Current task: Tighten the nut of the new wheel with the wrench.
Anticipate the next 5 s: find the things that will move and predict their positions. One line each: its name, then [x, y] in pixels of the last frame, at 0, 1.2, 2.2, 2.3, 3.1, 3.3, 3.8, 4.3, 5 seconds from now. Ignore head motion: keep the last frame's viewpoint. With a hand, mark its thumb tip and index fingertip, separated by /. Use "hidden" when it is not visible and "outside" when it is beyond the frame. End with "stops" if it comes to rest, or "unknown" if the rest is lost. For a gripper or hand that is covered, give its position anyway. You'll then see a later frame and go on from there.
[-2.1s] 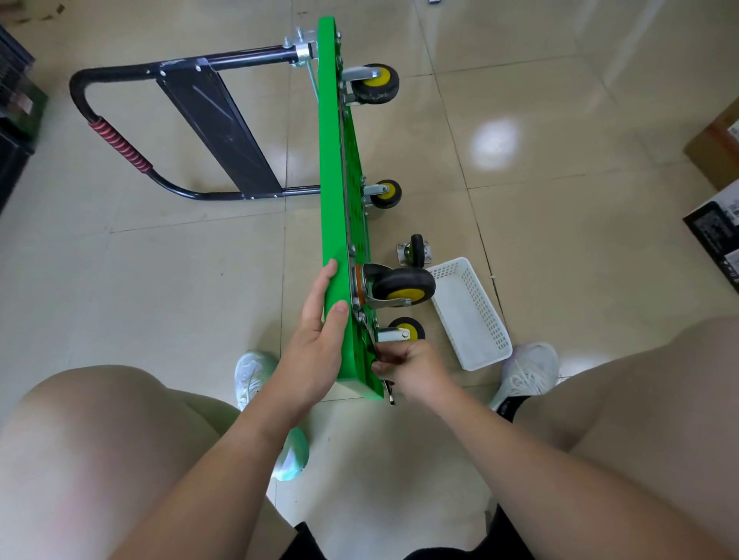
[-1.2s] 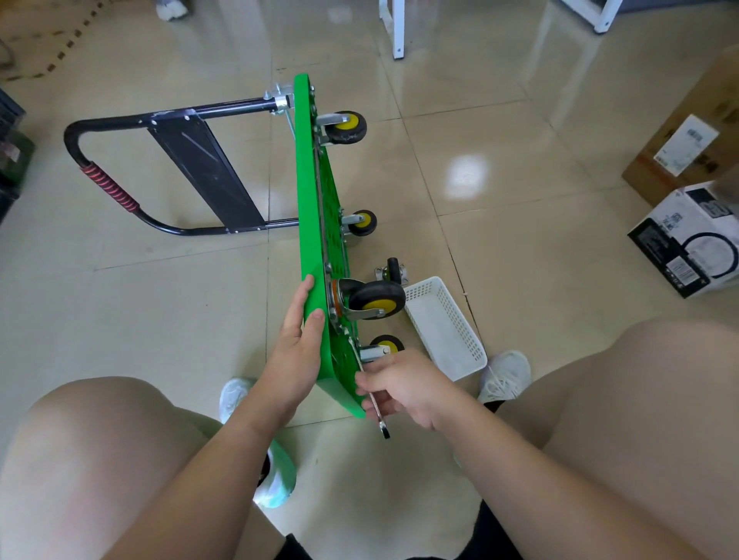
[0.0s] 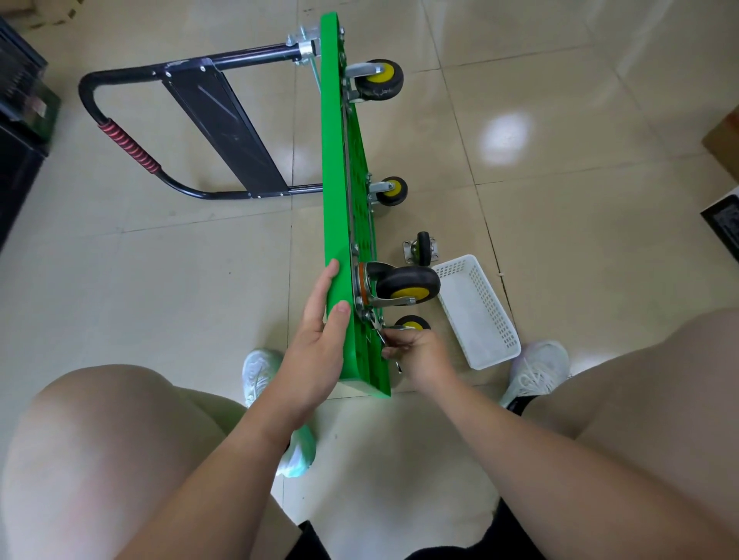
silver wrench: [385, 341] [379, 346] [390, 355] [389, 352] [382, 343] stops

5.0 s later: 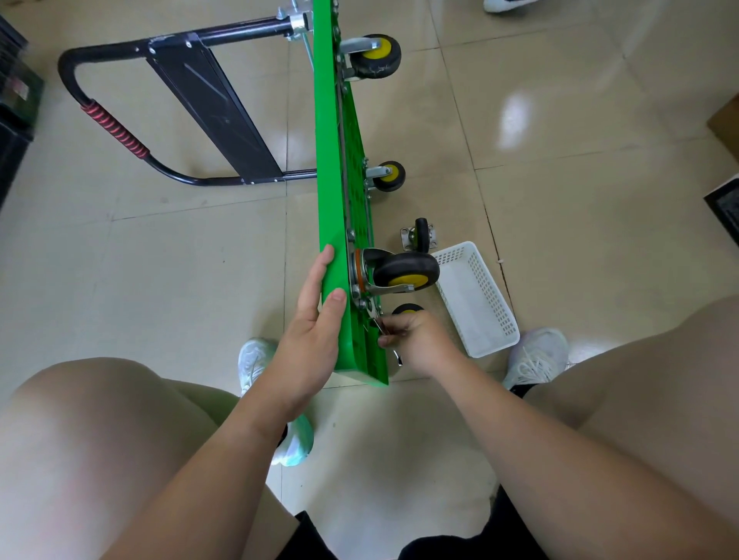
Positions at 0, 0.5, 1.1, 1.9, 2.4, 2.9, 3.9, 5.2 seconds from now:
green handcart with black handle: [341, 182] [340, 185] [339, 193] [334, 199] [343, 184] [343, 185] [338, 197] [344, 188]
silver wrench: [383, 331] [379, 335] [380, 343] [402, 361] [380, 334] [380, 340] [383, 362] [381, 362]
right hand: [377, 346]/[363, 328] [382, 343]/[376, 331] [366, 356]/[361, 341] [396, 374]/[387, 364] [387, 349]/[376, 339] [375, 355]/[374, 335] [378, 369]/[368, 354] [377, 367]/[373, 358]

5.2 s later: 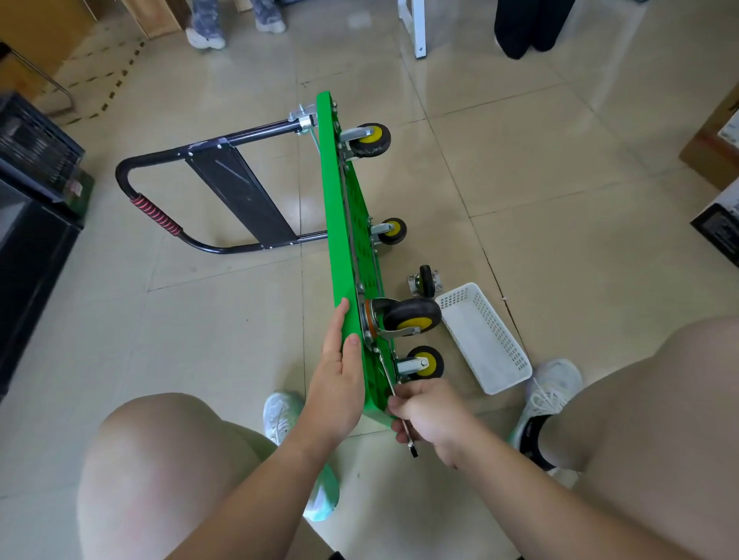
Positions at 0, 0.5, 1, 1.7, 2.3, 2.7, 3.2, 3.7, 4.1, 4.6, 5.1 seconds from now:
silver wrench: [395, 400] [406, 393] [392, 377] [397, 380] [408, 390] [399, 381] [393, 385] [395, 394] [401, 392] [437, 386] [489, 345]
left hand: [348, 335]/[347, 299] [351, 335]/[348, 299] [348, 333]/[345, 296] [353, 337]/[351, 301] [356, 334]/[352, 299] [357, 336]/[352, 298] [352, 335]/[349, 299] [351, 337]/[350, 301] [355, 334]/[350, 297] [366, 334]/[351, 296] [366, 311]/[354, 271]
right hand: [392, 404]/[388, 396] [406, 403]/[394, 391] [398, 398]/[389, 380] [396, 395]/[388, 386] [408, 404]/[394, 389] [399, 390]/[387, 377] [387, 388]/[379, 375] [385, 390]/[382, 407] [394, 391]/[384, 389] [428, 384]/[422, 385] [480, 346]/[482, 350]

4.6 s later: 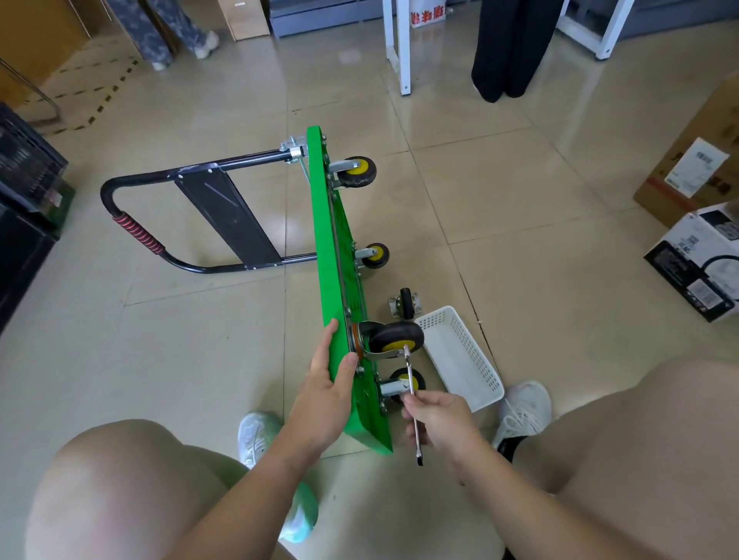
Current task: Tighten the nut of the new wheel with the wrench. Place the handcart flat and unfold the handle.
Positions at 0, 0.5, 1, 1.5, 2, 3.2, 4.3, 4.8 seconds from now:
silver wrench: [413, 404] [463, 366] [458, 376] [449, 375] hidden hidden hidden hidden
left hand: [348, 352]/[335, 316] [349, 330]/[339, 293] [351, 334]/[336, 293] [358, 334]/[342, 302] [321, 231]/[313, 234] unknown
right hand: [405, 401]/[400, 403] [455, 366]/[457, 371] [460, 377]/[464, 381] [445, 361]/[450, 368] [401, 214]/[406, 226] unknown

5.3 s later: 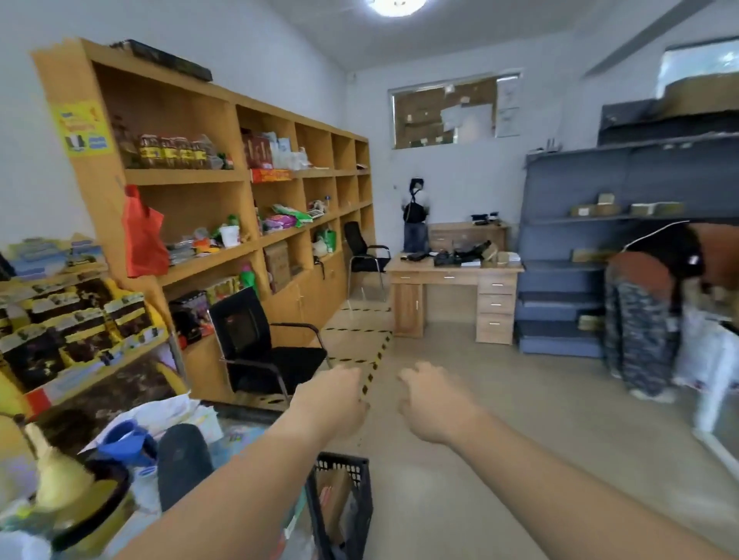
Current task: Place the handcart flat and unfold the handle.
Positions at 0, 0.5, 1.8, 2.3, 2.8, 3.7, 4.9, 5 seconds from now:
left hand: [363, 400]/[360, 386] [468, 317]/[465, 306] outside outside outside outside outside outside
right hand: [400, 396]/[400, 379] [505, 319]/[513, 311] outside unknown

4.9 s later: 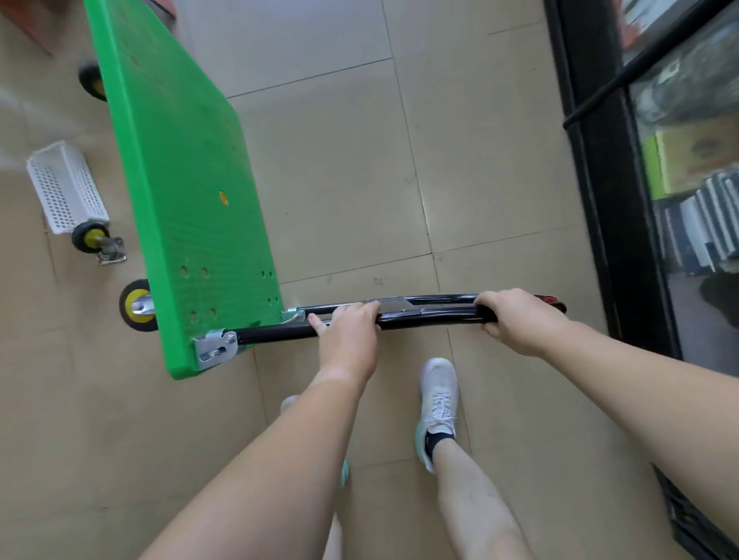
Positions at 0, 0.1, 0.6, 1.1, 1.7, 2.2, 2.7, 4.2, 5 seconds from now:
green handcart with black handle: [202, 196] [210, 197] [117, 218] [4, 247] outside outside outside outside outside
left hand: [360, 331]/[377, 319] [381, 337]/[399, 311] [323, 376]/[331, 357] [288, 474]/[289, 391] outside outside outside outside outside
right hand: [487, 322]/[482, 314] [495, 331]/[491, 324] [392, 398]/[385, 346] [357, 474]/[421, 462] outside/[233, 503] outside outside outside outside

